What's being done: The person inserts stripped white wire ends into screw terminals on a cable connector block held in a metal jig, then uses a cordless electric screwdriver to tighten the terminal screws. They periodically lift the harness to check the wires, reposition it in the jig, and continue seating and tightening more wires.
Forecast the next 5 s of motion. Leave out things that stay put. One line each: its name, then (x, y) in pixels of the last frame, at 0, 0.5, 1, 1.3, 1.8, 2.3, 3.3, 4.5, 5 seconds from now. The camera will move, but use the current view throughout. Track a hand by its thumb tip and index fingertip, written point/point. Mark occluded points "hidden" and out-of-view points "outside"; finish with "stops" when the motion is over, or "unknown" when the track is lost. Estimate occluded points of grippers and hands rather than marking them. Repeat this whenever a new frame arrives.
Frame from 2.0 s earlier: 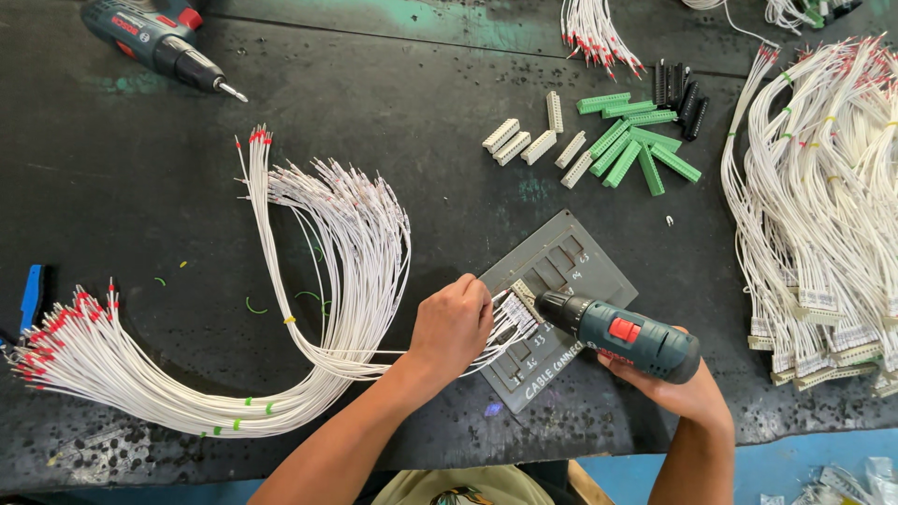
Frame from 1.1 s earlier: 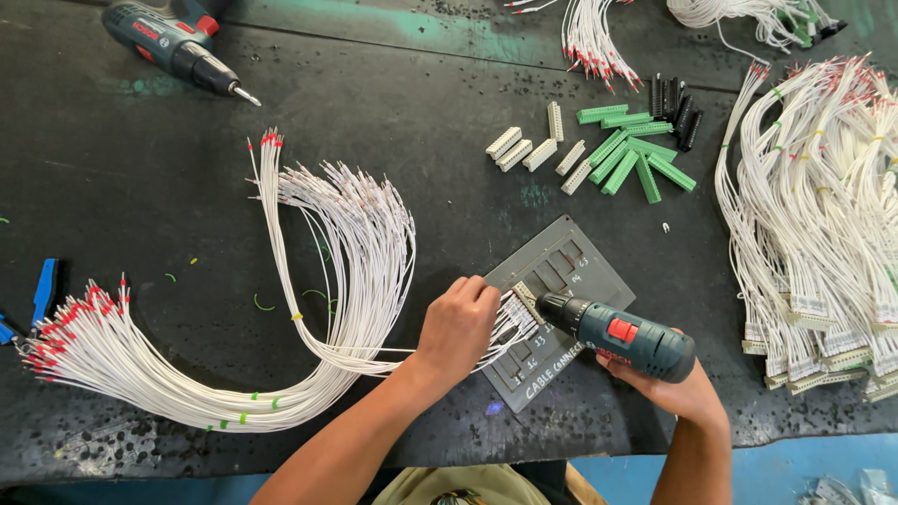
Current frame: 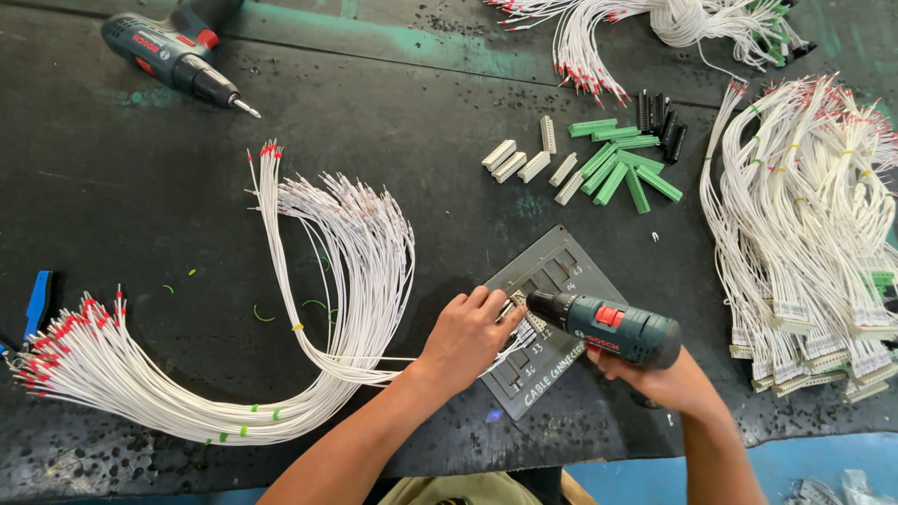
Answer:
teal cordless screwdriver: (620, 328) (617, 324) (587, 323) (566, 299) (597, 306) (561, 293) hidden (699, 366) (699, 366)
white wire harness with connector and yellow tie: (316, 356) (320, 363) (317, 370) (312, 357) (319, 332) (311, 335) (371, 337) (317, 345) (316, 352)
left hand: (505, 329)/(523, 306) (505, 336)/(520, 313) (502, 343)/(515, 322) (496, 335)/(512, 312) (481, 316)/(493, 296) (488, 293)/(486, 291) (509, 297)/(502, 289) (482, 310)/(486, 307) (485, 312)/(485, 310)
right hand: (600, 366)/(594, 346) (600, 358)/(599, 340) (612, 343)/(609, 319) (597, 331)/(597, 308) (582, 335)/(593, 292) (582, 299)/(567, 253) (535, 276)/(541, 244) (524, 228)/(626, 64) (534, 305)/(533, 288)

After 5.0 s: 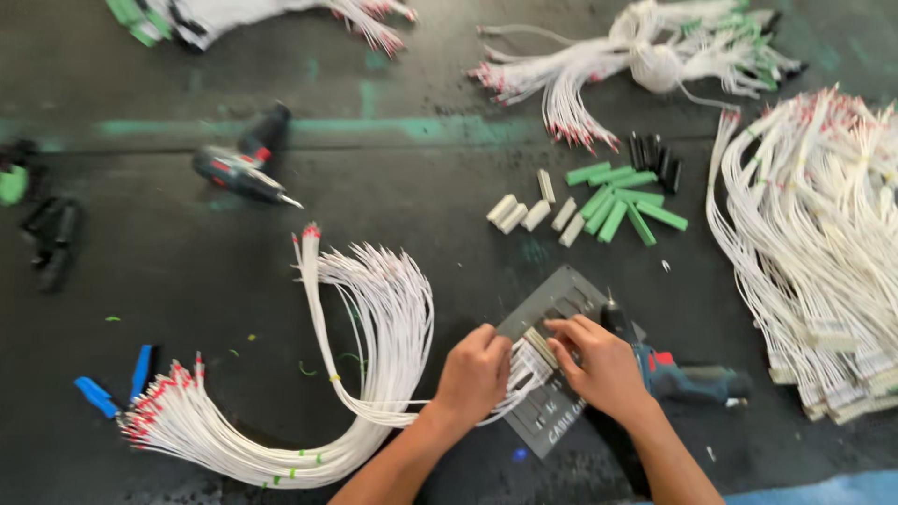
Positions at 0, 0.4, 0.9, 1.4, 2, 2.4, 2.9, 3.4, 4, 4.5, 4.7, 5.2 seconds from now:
white wire harness with connector and yellow tie: (354, 404) (349, 407) (351, 407) (351, 405) (370, 401) (336, 439) (326, 437) (413, 444) (349, 452) (355, 472) stops
left hand: (506, 357)/(505, 355) (512, 358)/(509, 350) (521, 361)/(521, 359) (517, 356)/(517, 355) (526, 389)/(524, 385) (506, 454)/(479, 452) (480, 464)/(454, 441) (444, 473)/(388, 440) (505, 345)/(507, 350) (513, 377)/(517, 376) (516, 383)/(519, 384) (519, 385)/(516, 392)
right hand: (552, 345)/(550, 329) (545, 354)/(544, 343) (546, 359)/(544, 355) (541, 356)/(540, 351) (559, 340)/(547, 321) (560, 470)/(567, 450) (564, 477)/(564, 463) (562, 350)/(557, 329) (537, 327)/(521, 315) (546, 356)/(537, 350) (549, 362)/(540, 357) (549, 367)/(541, 358)

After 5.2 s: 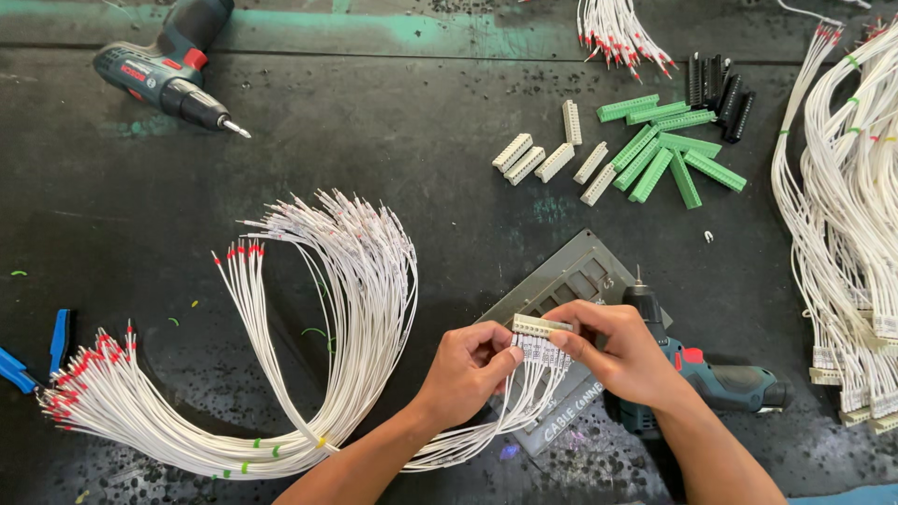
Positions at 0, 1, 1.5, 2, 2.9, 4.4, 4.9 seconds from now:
left hand: (518, 354)/(513, 360) (518, 361)/(525, 368) (524, 364)/(521, 370) (528, 368)/(531, 372) (531, 377)/(538, 367) (536, 376)/(541, 366) (541, 381)/(540, 377)
right hand: (554, 338)/(546, 327) (553, 345)/(543, 331) (558, 348)/(544, 328) (561, 347)/(545, 333) (558, 351)/(537, 338) stops

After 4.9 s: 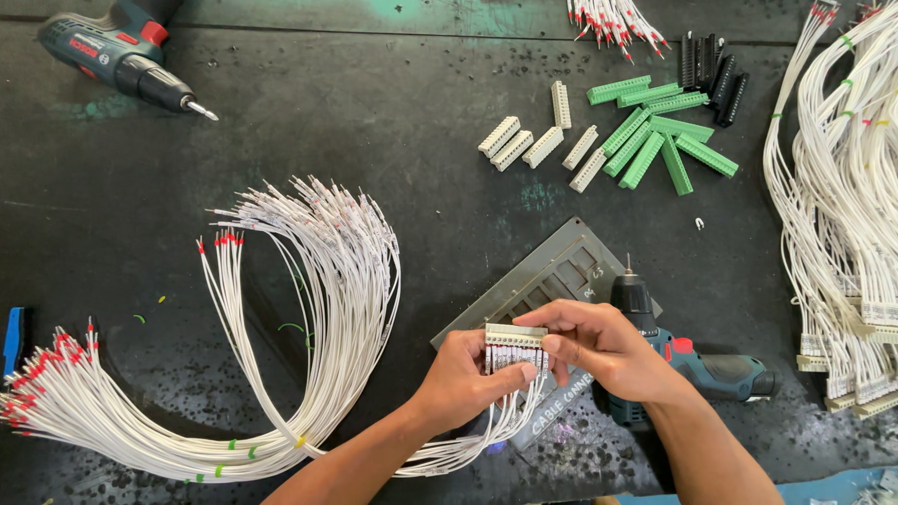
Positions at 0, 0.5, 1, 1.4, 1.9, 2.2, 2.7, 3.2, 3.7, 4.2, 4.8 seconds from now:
white wire harness with connector and yellow tie: (312, 450) (311, 449) (310, 450) (311, 450) (311, 451) (313, 449) (317, 446) (318, 447) (318, 446) (508, 418) (253, 308)
left hand: (529, 371)/(529, 367) (534, 377)/(532, 375) (533, 378)/(535, 376) (534, 379)/(536, 375) (526, 374)/(533, 362) (530, 374)/(535, 363) (537, 373)/(538, 362) (537, 374)/(539, 361) (539, 373)/(542, 364) (520, 433)/(516, 417) (528, 435)/(538, 419)
right hand: (543, 342)/(519, 328) (545, 343)/(520, 327) (546, 331)/(519, 330) (546, 330)/(519, 332) (548, 332)/(522, 331) (549, 333)/(522, 332) (552, 329)/(527, 332) (553, 327)/(529, 332) (556, 325)/(530, 328) (587, 437)/(570, 407) outside

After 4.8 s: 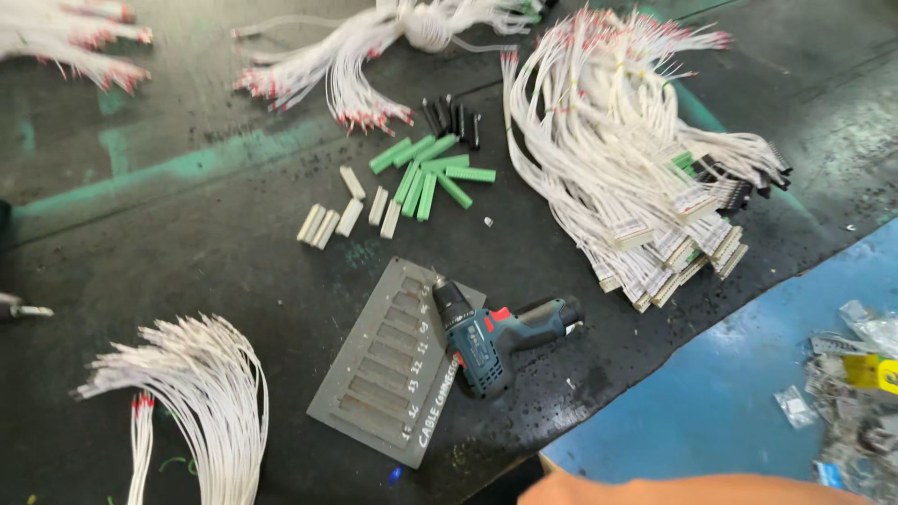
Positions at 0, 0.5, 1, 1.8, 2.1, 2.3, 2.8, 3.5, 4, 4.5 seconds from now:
teal cordless screwdriver: (491, 339) (491, 339) (491, 339) (491, 339) (482, 342) (480, 344) (491, 326) (524, 273) (501, 294) (519, 294)
white wire harness with connector and yellow tie: (139, 470) (553, 176) (533, 218) stops
gray slotted metal jig: (393, 359) (393, 359) (397, 359) (395, 361) (393, 363) (384, 368) stops
left hand: (437, 457)/(437, 439) (506, 347)/(523, 302) (350, 398)/(343, 370) (373, 394)/(369, 374) (361, 393)/(357, 375) (345, 398)/(340, 377) outside/(170, 504) outside outside outside
right hand: outside (726, 192)/(755, 178) (680, 230)/(699, 190) (537, 290)/(531, 269) (533, 293)/(529, 288) (525, 294)/(520, 288) (532, 283)/(528, 267) (540, 265)/(533, 231) (509, 319)/(508, 283) (417, 339)/(400, 363)

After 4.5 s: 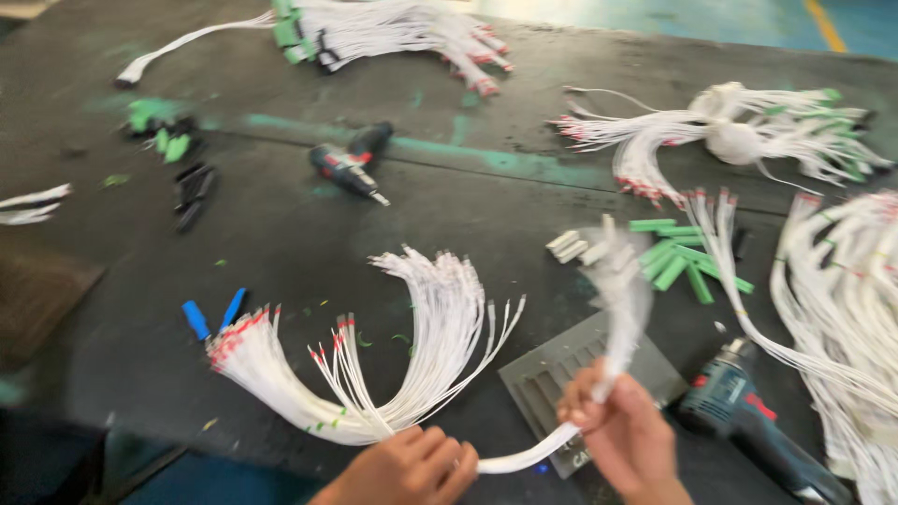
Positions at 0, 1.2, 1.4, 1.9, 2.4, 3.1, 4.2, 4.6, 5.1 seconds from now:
white wire bundle with green tie: (470, 466) (380, 387) stops
cream terminal connector block: (628, 275) (628, 275) (637, 276) (624, 368) (593, 389) (591, 388) hidden hidden hidden
left hand: (444, 473)/(457, 453) (564, 352)/(541, 347) (560, 355)/(539, 346) (556, 367)/(535, 361) (558, 381)/(540, 373) (554, 372)/(535, 363) (550, 411)/(540, 418) (540, 417)/(535, 417) (537, 404)/(528, 399)
right hand: (628, 385)/(598, 394) (609, 318)/(622, 309) (609, 265)/(639, 278) (626, 384)/(637, 382) (600, 408)/(611, 402) (602, 406)/(605, 393) (576, 382)/(564, 378) (566, 403)/(563, 382) (580, 392)/(577, 378)

